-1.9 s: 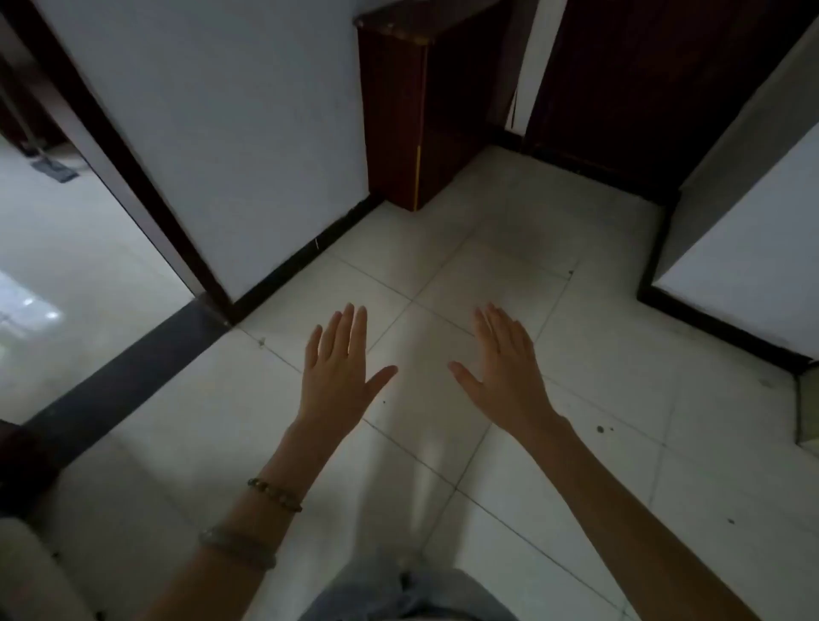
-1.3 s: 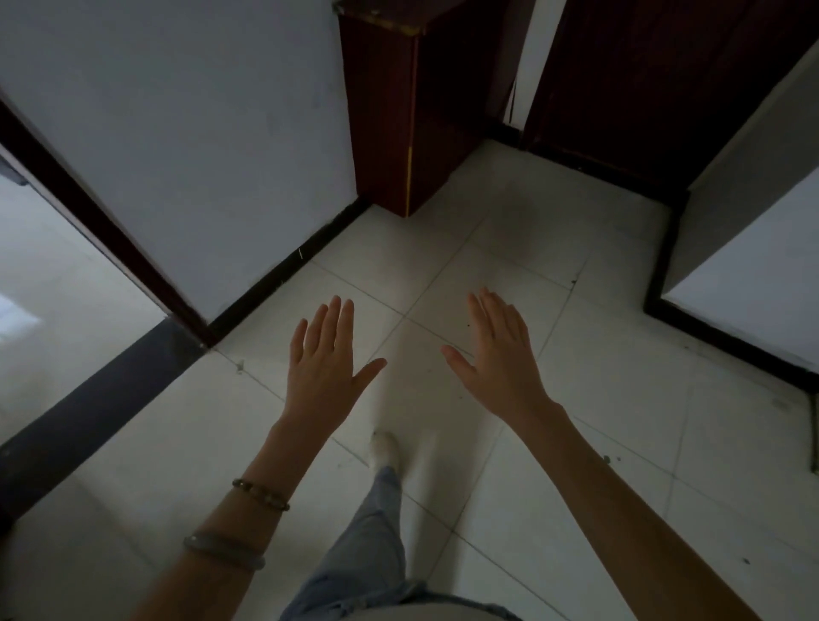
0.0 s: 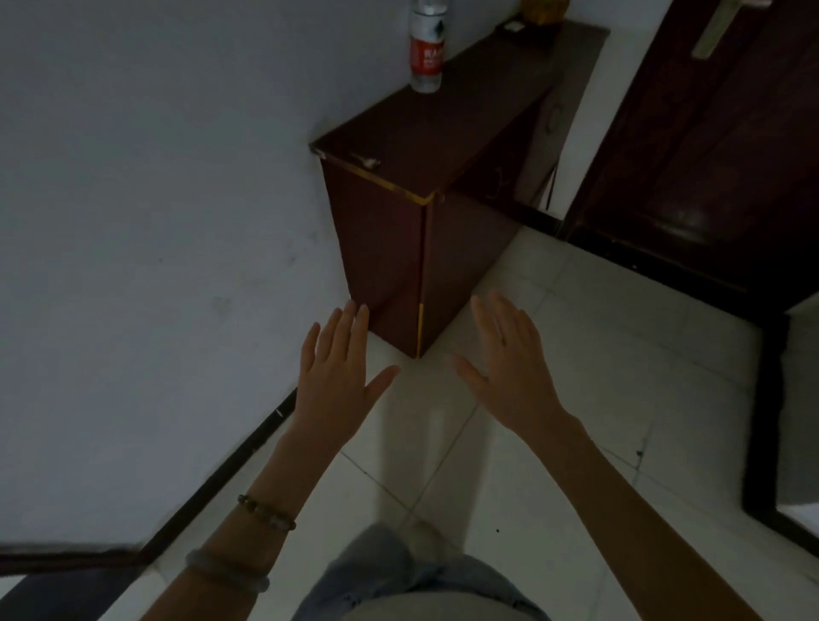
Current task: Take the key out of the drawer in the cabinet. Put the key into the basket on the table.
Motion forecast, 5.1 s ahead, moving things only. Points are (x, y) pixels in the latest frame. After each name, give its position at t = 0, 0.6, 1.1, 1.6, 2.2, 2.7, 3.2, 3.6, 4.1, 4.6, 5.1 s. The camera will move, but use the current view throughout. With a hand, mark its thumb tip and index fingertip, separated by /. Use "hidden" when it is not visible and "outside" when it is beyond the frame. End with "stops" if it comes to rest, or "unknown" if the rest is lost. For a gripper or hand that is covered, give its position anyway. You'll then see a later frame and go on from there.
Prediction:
brass key with round head: (367, 160) (367, 160) (367, 160) (365, 160) (393, 129) (479, 141) (617, 151) (685, 140) (677, 87) (649, 32) outside
left hand: (397, 366)/(359, 317) (382, 184)/(358, 163) (373, 163)/(354, 148) (372, 192)/(357, 167) (374, 176)/(365, 151) (453, 148)/(450, 127) (589, 159)/(584, 138) (651, 145)/(633, 130) (633, 105)/(625, 76) (614, 55)/(604, 31) (603, 20)/outside
right hand: (453, 352)/(476, 297) (415, 182)/(433, 146) (387, 166)/(391, 146) (381, 159)/(377, 160) (397, 112)/(393, 112) (491, 125)/(488, 125) (630, 135)/(624, 137) (694, 126)/(692, 124) (682, 74)/(680, 73) (651, 22)/(651, 21) outside

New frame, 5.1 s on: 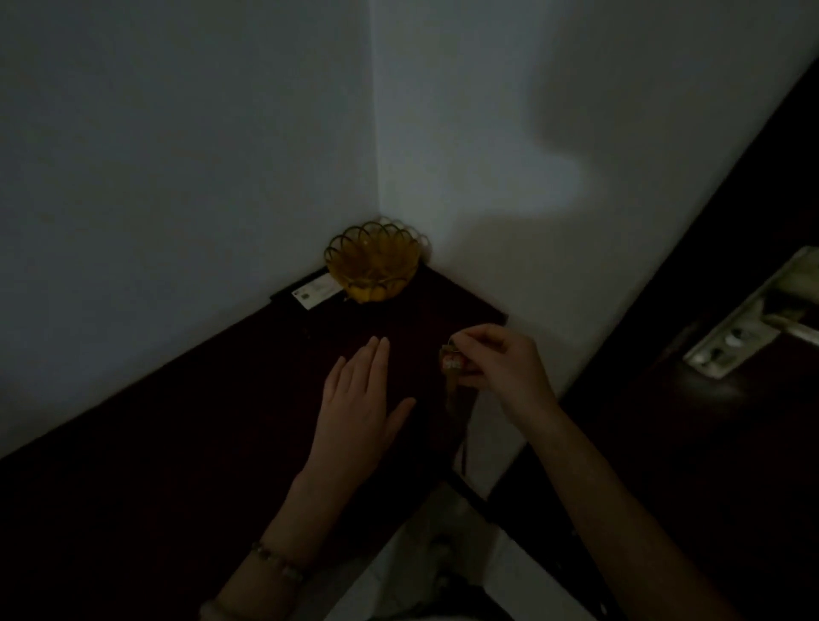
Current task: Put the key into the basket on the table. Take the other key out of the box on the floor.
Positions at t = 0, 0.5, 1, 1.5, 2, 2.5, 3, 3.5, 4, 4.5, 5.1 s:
brass key with round head: (450, 374) (438, 274) (378, 239) (377, 267) (378, 261) (378, 261) (378, 261) hidden hidden hidden hidden
left hand: (411, 399)/(381, 341) (406, 324)/(378, 281) (382, 325)/(374, 279) (381, 327)/(376, 279) (384, 321)/(376, 274) (389, 300)/(371, 253) (413, 313)/(394, 261) (440, 421)/(412, 362) outside/(394, 566) outside unknown
right hand: (455, 333)/(451, 337) (435, 249)/(430, 251) (373, 221)/(370, 220) (367, 257)/(365, 260) (381, 237)/(375, 238) (414, 259)/(409, 225) (443, 300)/(448, 244) (474, 407)/(475, 335) (488, 594)/(466, 499) outside unknown

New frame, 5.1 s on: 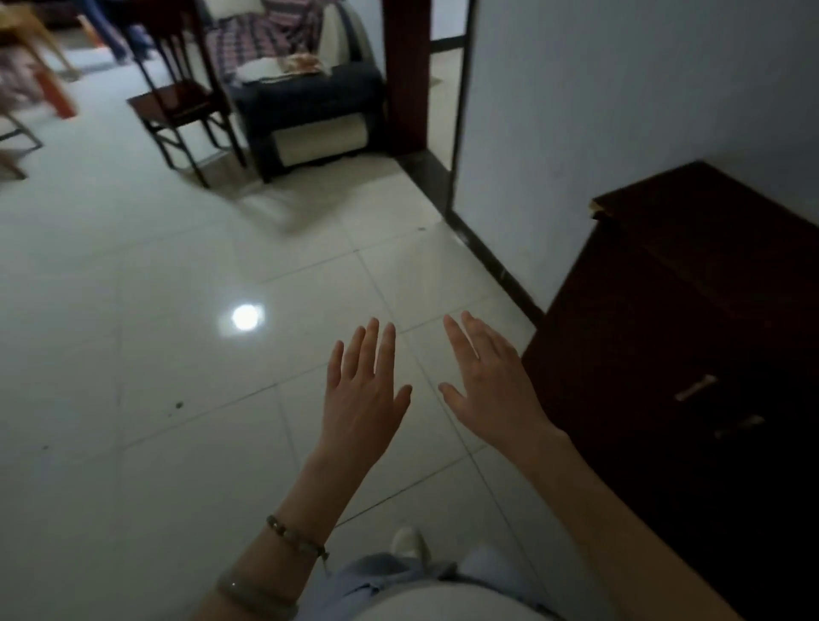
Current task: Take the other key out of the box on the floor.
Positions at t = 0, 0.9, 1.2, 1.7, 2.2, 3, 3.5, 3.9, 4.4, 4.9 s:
left hand: (409, 384)/(386, 324) (176, 297)/(113, 280) (120, 296)/(47, 286) outside outside outside outside outside outside outside
right hand: (437, 382)/(446, 312) (193, 286)/(152, 246) (140, 285)/(90, 250) outside outside outside outside outside outside outside

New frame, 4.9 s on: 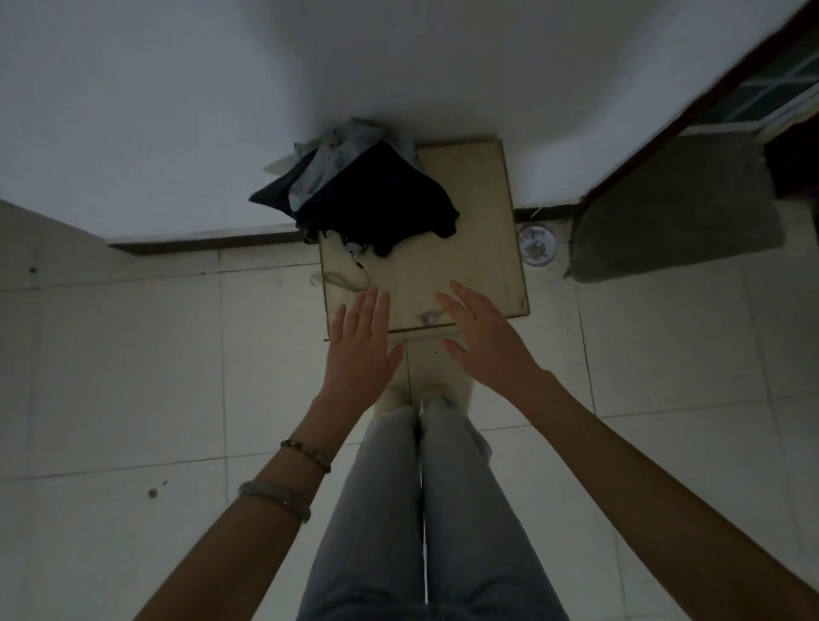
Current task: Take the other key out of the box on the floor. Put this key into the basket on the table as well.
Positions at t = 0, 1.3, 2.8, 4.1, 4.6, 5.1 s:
silver key with square head: (431, 316) (423, 297) hidden outside outside outside
left hand: (400, 341)/(382, 292) (384, 326)/(357, 281) unknown
right hand: (445, 335)/(440, 289) (418, 285)/(411, 282) unknown

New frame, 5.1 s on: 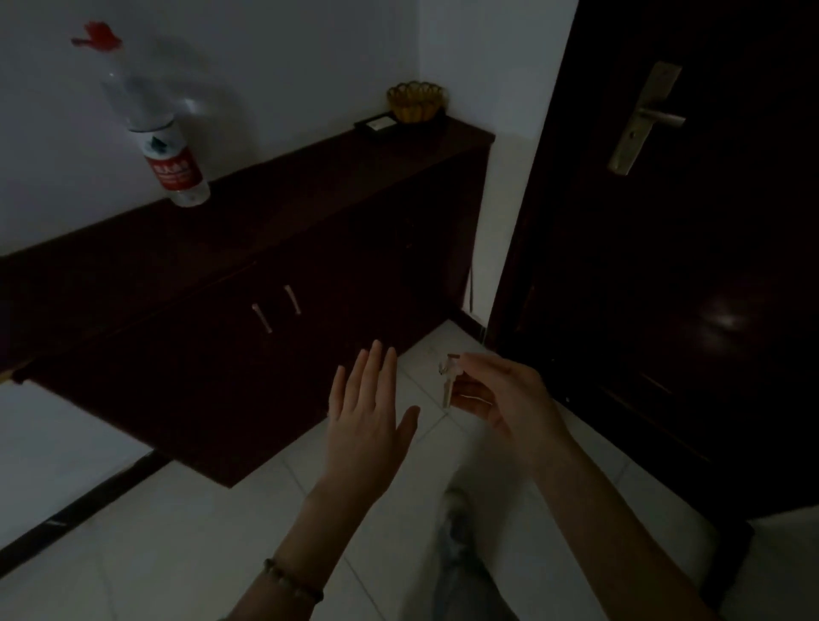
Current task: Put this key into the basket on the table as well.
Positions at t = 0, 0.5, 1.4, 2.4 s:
silver key with square head: (450, 378) (467, 205) (428, 99) (415, 104)
left hand: (416, 410)/(387, 354) (440, 246)/(417, 212) (410, 119)/(400, 90) (411, 115)/(399, 97)
right hand: (460, 362)/(450, 363) (473, 193)/(465, 198) (433, 93)/(428, 92) (415, 103)/(414, 96)

